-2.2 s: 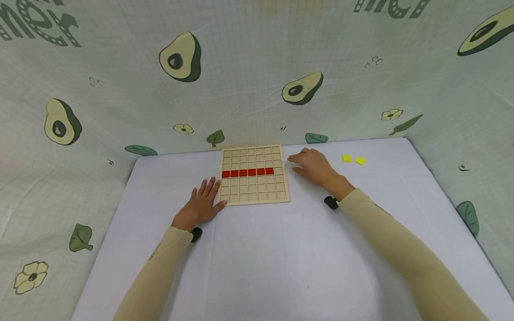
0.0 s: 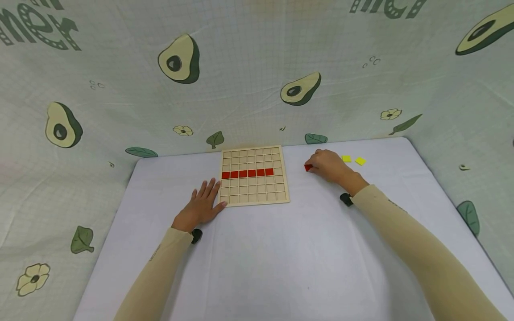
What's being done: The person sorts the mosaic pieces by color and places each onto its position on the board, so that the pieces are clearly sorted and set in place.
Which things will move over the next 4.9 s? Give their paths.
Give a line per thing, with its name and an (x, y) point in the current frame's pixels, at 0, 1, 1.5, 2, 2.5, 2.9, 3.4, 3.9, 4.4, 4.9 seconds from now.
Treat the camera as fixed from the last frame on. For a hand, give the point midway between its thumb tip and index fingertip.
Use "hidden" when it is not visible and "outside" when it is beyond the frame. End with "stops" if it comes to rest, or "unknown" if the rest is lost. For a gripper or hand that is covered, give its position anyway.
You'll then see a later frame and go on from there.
red square mosaic tile: (308, 167) (297, 165) (286, 167) (279, 170) stops
right hand: (311, 169) (301, 166) (287, 169) (280, 172) (279, 173) (278, 173) (278, 172) (281, 176) (287, 179) (307, 181)

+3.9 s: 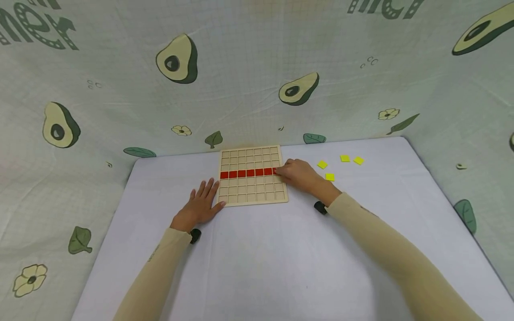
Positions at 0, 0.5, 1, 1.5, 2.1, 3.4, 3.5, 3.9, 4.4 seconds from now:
right hand: (280, 176) (285, 179) (305, 181) (332, 180) (339, 179) (333, 182) stops

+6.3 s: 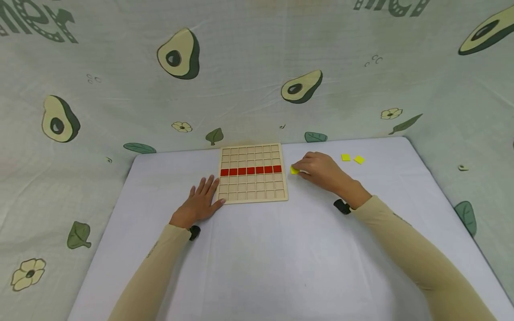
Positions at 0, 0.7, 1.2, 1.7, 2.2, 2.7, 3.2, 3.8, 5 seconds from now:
yellow square mosaic tile: (294, 170) (280, 170) (269, 171) (262, 173) (252, 172) (240, 175) (232, 178) (226, 179) (223, 180)
right hand: (299, 172) (283, 171) (273, 173) (265, 175) (254, 174) (241, 176) (232, 179) (227, 179) (225, 181)

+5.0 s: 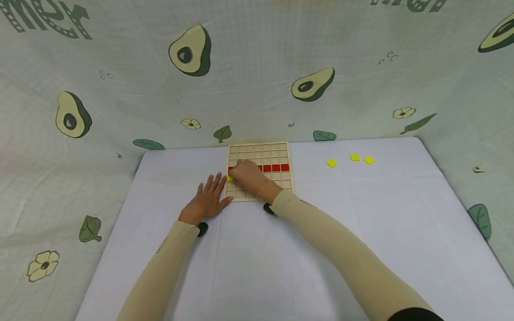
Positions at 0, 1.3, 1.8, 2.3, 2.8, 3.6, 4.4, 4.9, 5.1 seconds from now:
right hand: (233, 179) (233, 181) (235, 185) (241, 184) (276, 182) (336, 170) (340, 165) (336, 165) (335, 165)

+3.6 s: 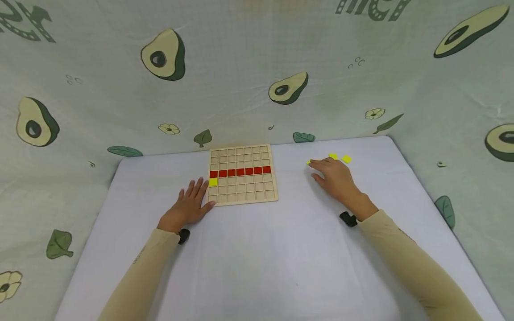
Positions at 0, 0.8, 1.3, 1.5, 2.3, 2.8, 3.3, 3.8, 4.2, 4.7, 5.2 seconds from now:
yellow square mosaic tile: (310, 162) (311, 163) (311, 164) (311, 164) (307, 167) (300, 169) (287, 169) (267, 173) (254, 176) (245, 181) (235, 183)
right hand: (314, 170) (319, 165) (315, 165) (314, 165) (310, 168) (303, 170) (289, 170) (269, 173) (256, 178) (246, 182) (235, 184)

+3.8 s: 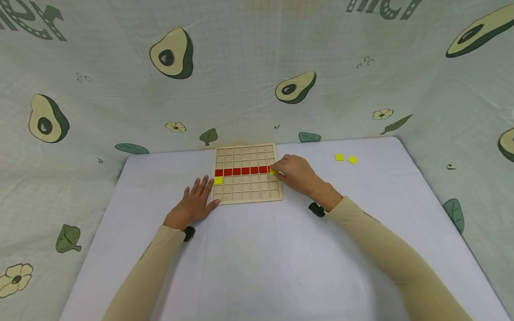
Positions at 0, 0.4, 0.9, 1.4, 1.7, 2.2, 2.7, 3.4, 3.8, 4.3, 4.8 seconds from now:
yellow square mosaic tile: (273, 172) (260, 176) (250, 180) (240, 182) (235, 182) (231, 181) (227, 180) stops
right hand: (274, 172) (261, 177) (252, 181) (240, 183) (236, 184) (232, 182) (229, 182) (227, 179) (227, 180) (229, 180) (232, 186)

